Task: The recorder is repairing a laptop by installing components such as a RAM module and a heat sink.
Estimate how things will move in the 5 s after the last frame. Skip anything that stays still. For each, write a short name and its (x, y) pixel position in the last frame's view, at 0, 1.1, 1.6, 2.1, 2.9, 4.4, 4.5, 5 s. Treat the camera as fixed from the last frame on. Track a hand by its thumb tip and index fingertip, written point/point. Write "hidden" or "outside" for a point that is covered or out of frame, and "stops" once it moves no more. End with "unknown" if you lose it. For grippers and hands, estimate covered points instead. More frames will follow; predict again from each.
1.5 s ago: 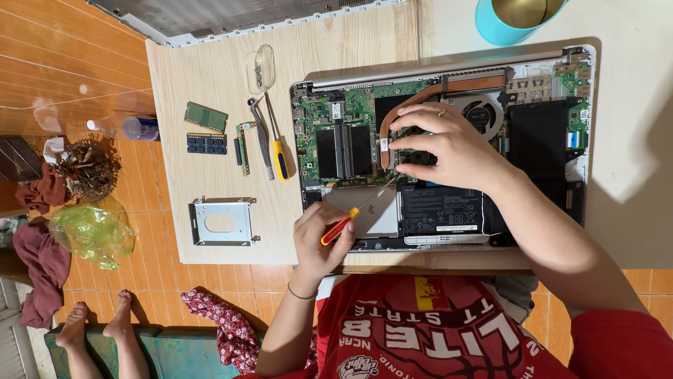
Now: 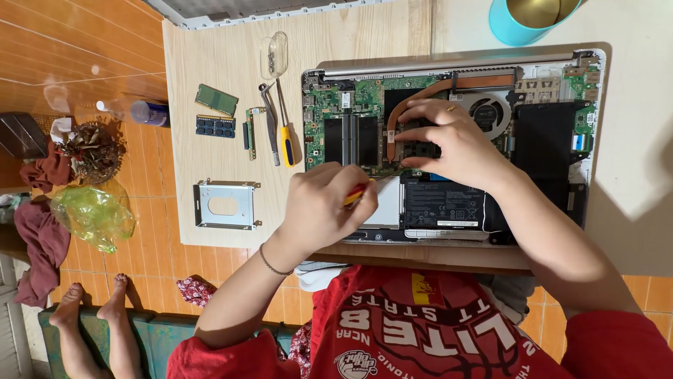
red and yellow screwdriver: (357, 194) hidden hidden hidden hidden (275, 131) (273, 142) (296, 192)
left hand: (371, 183)/(359, 187) (403, 204)/(412, 193) (422, 213)/(435, 203) (416, 182)/(414, 157) (379, 216)/(397, 211) (279, 158)/(280, 145) (258, 179)/(259, 172) (293, 200)/(285, 182)
right hand: (405, 170)/(397, 143) (406, 168)/(396, 143) (411, 156)/(398, 144) (411, 159)/(400, 144) (413, 163)/(401, 142) (409, 168)/(395, 162) (413, 168)/(393, 161) (461, 201)/(459, 172)

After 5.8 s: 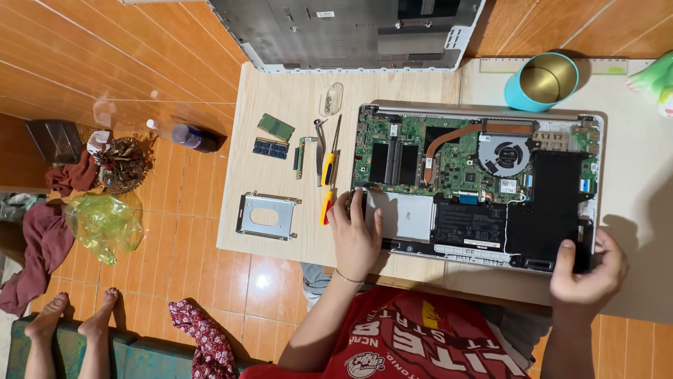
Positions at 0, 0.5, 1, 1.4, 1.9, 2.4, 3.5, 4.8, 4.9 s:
blue RAM module: (271, 148) (271, 148) (264, 148) (272, 149) (387, 140) (394, 139) (372, 160) stops
left hand: (378, 211)/(358, 190) (267, 197)/(257, 183) (279, 153)/(244, 136) (274, 151)/(252, 131) (380, 128)/(378, 113) (386, 144)/(386, 137) (367, 154)/(363, 146) stops
right hand: (569, 247)/(593, 242) (565, 259)/(584, 248) (567, 255)/(574, 243) (570, 240)/(591, 230) (399, 148)/(397, 143) (403, 149)/(401, 139) (393, 162)/(390, 145) (392, 161)/(394, 140) (392, 161)/(394, 140)

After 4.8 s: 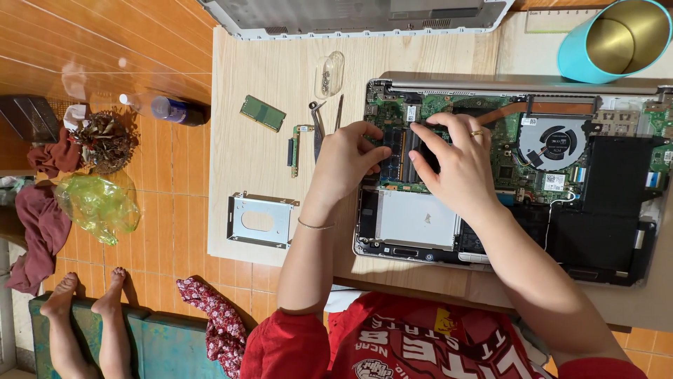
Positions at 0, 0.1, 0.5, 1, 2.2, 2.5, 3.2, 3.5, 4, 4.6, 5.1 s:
yellow and black screwdriver: (339, 116) (339, 116) (339, 116) (339, 116) (331, 155) (364, 173) (369, 170) (365, 173) (358, 179) (347, 188) (371, 187)
blue RAM module: (394, 154) (394, 154) (392, 150) (396, 154) (393, 146) (394, 142) (394, 143) (397, 138) (400, 132) (398, 143) (397, 144)
left hand: (387, 151)/(379, 138) (388, 151)/(380, 138) (390, 153)/(381, 141) (326, 199)/(312, 184) (337, 165)/(330, 145) (358, 186)/(359, 163) (377, 207)/(372, 162) (375, 180)/(375, 164) (388, 166)/(390, 155) (337, 200)/(329, 185) (370, 190)/(360, 180)
right hand: (413, 155)/(416, 130) (413, 155)/(415, 130) (398, 174)/(395, 157) (395, 182)/(388, 158) (363, 216)/(390, 155) (368, 210)/(391, 156) (371, 213)/(391, 154) (376, 213)/(394, 157) (367, 212)/(393, 163) (397, 172)/(396, 138) (401, 163)/(394, 145)

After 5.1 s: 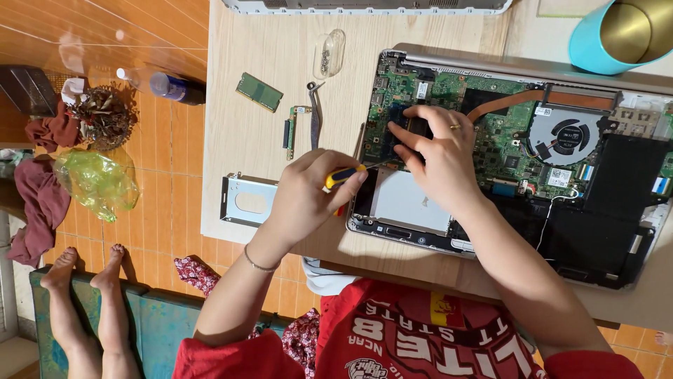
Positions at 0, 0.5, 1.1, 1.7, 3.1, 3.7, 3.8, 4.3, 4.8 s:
yellow and black screwdriver: (349, 174) (386, 145) (358, 88) (258, 181) (392, 153) (385, 151) (389, 152) (337, 172) (328, 156)
blue RAM module: (394, 131) (396, 110) (399, 127) (396, 130) (406, 122) (406, 123) (406, 122) (409, 124) (405, 130)
left hand: (363, 177)/(353, 166) (397, 154)/(383, 141) (383, 96)/(367, 100) (246, 172)/(250, 179) (400, 142)/(395, 117) (397, 144)/(395, 119) (396, 145)/(397, 120) (392, 145)/(391, 116) (350, 145)/(346, 118)
right hand: (398, 151)/(392, 131) (401, 154)/(392, 139) (402, 149)/(392, 138) (402, 151)/(383, 140) (410, 138)/(422, 102) (412, 138)/(423, 103) (411, 138)/(423, 104) (411, 139)/(412, 118) (407, 138)/(412, 115)

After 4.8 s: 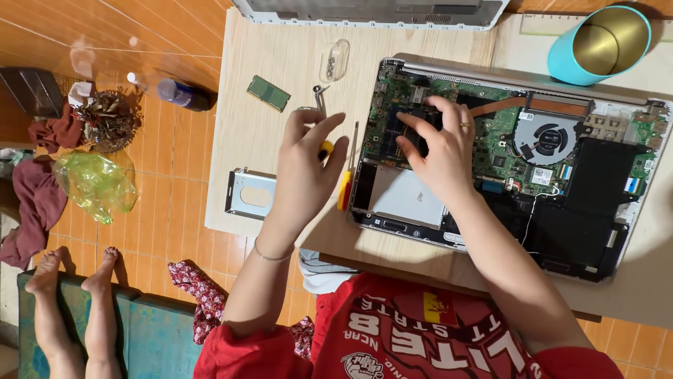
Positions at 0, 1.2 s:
yellow and black screwdriver: (324, 151) (229, 154)
left hand: (344, 140)/(341, 116) (286, 106)/(247, 74)
right hand: (397, 141)/(402, 119) (480, 147)/(488, 132)

